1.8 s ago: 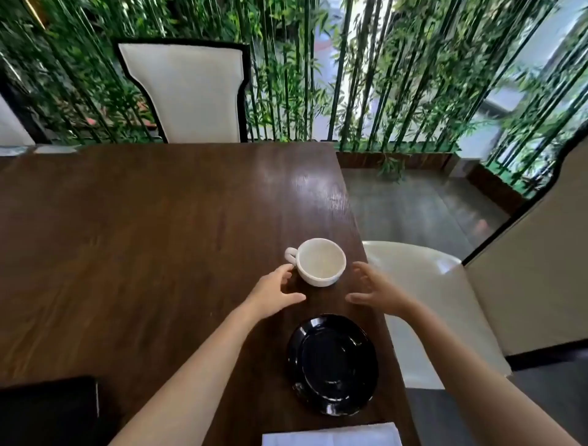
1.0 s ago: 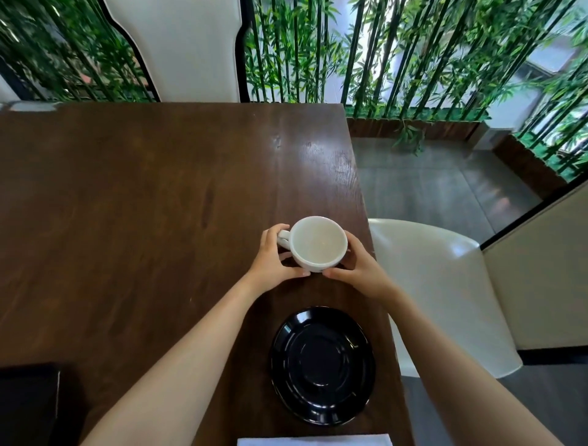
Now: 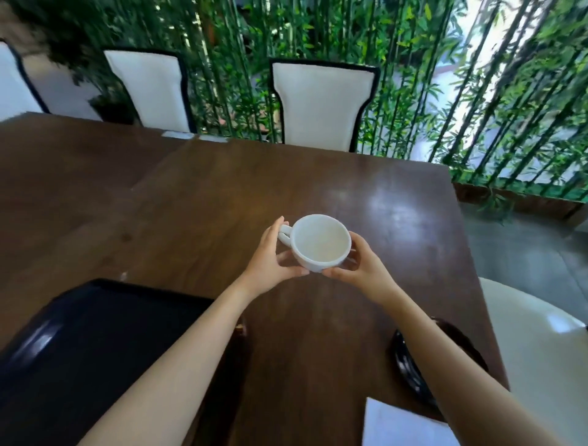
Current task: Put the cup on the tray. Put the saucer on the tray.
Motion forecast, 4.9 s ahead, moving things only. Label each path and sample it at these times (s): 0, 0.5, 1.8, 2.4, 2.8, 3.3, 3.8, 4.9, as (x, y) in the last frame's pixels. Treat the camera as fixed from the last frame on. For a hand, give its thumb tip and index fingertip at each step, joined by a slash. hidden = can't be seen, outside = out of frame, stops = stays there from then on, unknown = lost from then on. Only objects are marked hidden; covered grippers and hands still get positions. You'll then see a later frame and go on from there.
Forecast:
white cup: (321, 242) (147, 297) (124, 310) stops
black saucer: (439, 362) (439, 362) (439, 362) (439, 362) (439, 362) (439, 362) (438, 360) (384, 318)
left hand: (308, 269)/(285, 218) (136, 330)/(112, 274) (97, 337)/(90, 292) (75, 356)/(83, 330) (145, 370)/(154, 342) (369, 354)/(360, 326) (413, 365)/(394, 325) (349, 330)/(358, 303)
right hand: (322, 272)/(336, 234) (143, 331)/(166, 285) (120, 346)/(143, 299) (169, 348)/(191, 304) (253, 356)/(263, 314) (436, 368)/(431, 335) (473, 385)/(484, 345) (422, 328)/(410, 290)

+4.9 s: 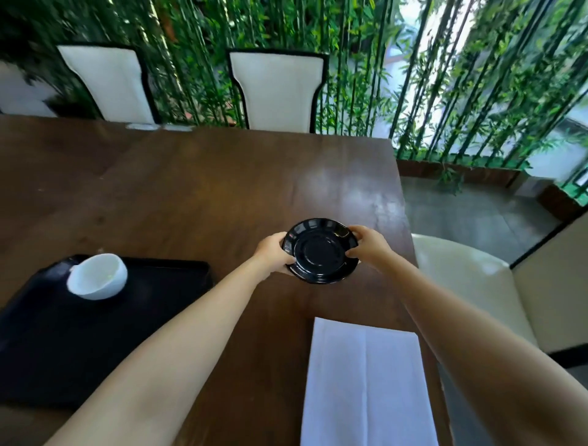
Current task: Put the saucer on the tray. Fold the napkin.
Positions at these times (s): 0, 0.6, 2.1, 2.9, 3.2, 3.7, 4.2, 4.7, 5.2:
black saucer: (320, 250) (159, 252) (70, 345) (80, 343) stops
white cloth napkin: (367, 384) (367, 384) (367, 384) (367, 384) (367, 384) (367, 384) (372, 398) (358, 366) (345, 369)
left hand: (293, 262)/(301, 242) (124, 275)/(127, 246) (31, 358)/(46, 330) (75, 315)/(82, 301) (151, 303)/(163, 285) (304, 331)/(307, 311) (364, 436)/(351, 393) (320, 348)/(327, 317) (316, 431)/(314, 386)
right hand: (350, 256)/(342, 231) (197, 246)/(186, 224) (111, 339)/(110, 320) (146, 317)/(157, 299) (196, 310)/(201, 297) (345, 327)/(341, 323) (386, 378)/(384, 338) (394, 402)/(398, 367) (384, 440)/(384, 415)

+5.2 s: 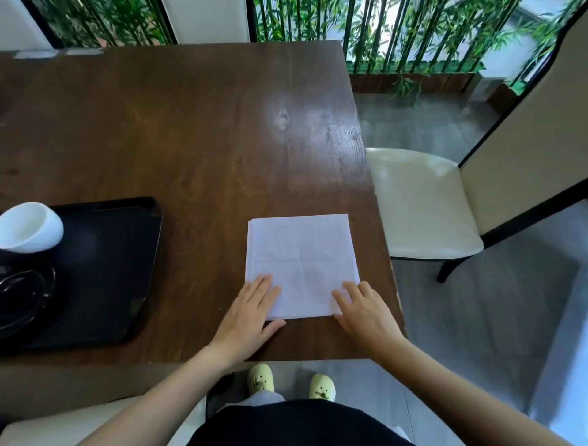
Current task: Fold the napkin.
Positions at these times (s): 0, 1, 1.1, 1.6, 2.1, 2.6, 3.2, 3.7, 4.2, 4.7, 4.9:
white cloth napkin: (301, 266) (295, 255) (294, 255) (295, 247) (297, 252) (299, 256) (298, 255) (300, 251) (297, 250) stops
left hand: (282, 321)/(277, 287) (260, 293)/(267, 286) (260, 290)/(266, 285) (253, 258)/(253, 260) (248, 226)/(252, 228) (248, 230)/(241, 221) (276, 237)/(268, 219) (277, 238)/(267, 215) (279, 223)/(286, 194) (302, 311)/(299, 294) (298, 308)/(297, 293)
right hand: (342, 315)/(341, 297) (345, 302)/(343, 302) (345, 289)/(348, 295) (336, 238)/(338, 250) (333, 215)/(333, 222) (336, 215)/(344, 215) (292, 241)/(293, 218) (316, 234)/(322, 211) (323, 269)/(329, 243) (335, 295)/(324, 273) (340, 296)/(324, 275)

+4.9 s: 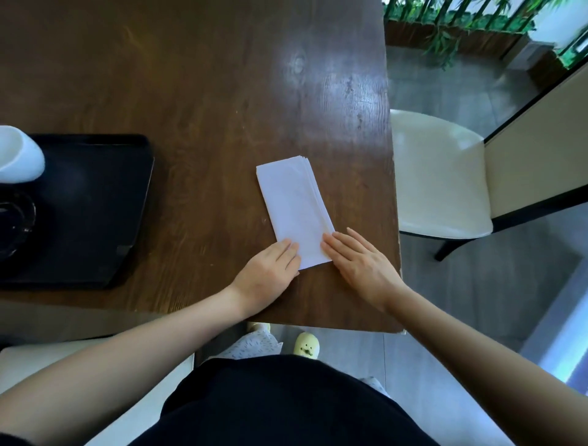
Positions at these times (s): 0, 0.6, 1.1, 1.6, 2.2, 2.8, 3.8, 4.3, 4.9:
white cloth napkin: (295, 211) (298, 219) (295, 191) (291, 192) (297, 191) (297, 190) (302, 193) (300, 194) (296, 197)
left hand: (293, 273)/(294, 258) (292, 274)/(289, 255) (273, 185)/(277, 185) (269, 174)/(271, 179) (268, 173)/(274, 176) (274, 169)/(281, 168) (300, 193)/(294, 169) (294, 193)/(283, 169) (286, 194)/(285, 168)
right hand: (339, 265)/(325, 242) (322, 250)/(318, 244) (314, 181)/(315, 183) (315, 170)/(319, 171) (315, 170)/(309, 163) (313, 170)/(314, 172) (308, 193)/(314, 168) stops

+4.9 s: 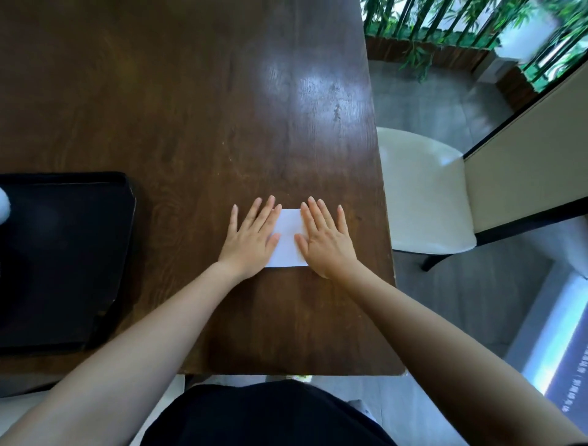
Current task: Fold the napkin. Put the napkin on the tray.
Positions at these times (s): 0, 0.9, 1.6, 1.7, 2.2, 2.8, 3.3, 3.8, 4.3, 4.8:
white cup: (4, 206) (4, 206) (4, 206) (4, 206) (4, 206) (4, 206) (4, 206) (4, 206) outside outside
white cloth napkin: (288, 237) (288, 255) (322, 252) (321, 248) (47, 276) outside outside outside stops
left hand: (277, 232)/(275, 204) (271, 256)/(269, 256) (291, 224)/(284, 211) (282, 215)/(279, 200) (88, 234)/(83, 226) (28, 287)/(39, 275) (28, 287)/(29, 273) outside outside outside
right hand: (298, 232)/(305, 204) (307, 234)/(311, 231) (320, 227)/(317, 223) (318, 218)/(311, 214) (140, 184)/(144, 197) (63, 221)/(78, 231) (64, 219)/(83, 222) (48, 204)/(69, 205) outside outside

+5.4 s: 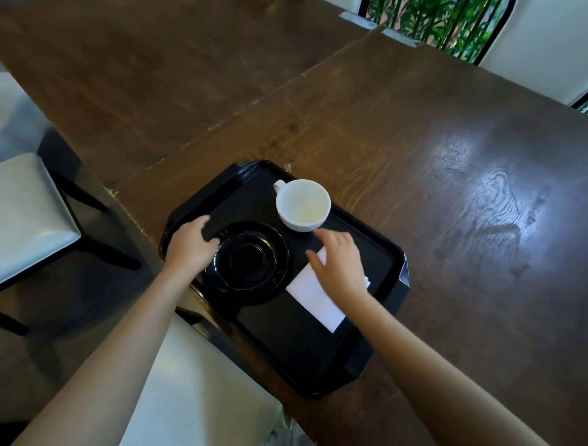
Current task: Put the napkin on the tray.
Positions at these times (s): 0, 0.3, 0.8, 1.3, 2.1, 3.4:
left hand: (218, 236)/(208, 212) (208, 255)/(211, 231) (232, 258)/(228, 233) (267, 280)/(260, 253) (280, 218)/(279, 195) (222, 244)/(218, 225)
right hand: (308, 248)/(316, 228) (275, 273)/(287, 242) (298, 291)/(322, 246) (305, 292)/(327, 248) (303, 224)/(318, 201) (301, 292)/(328, 252)

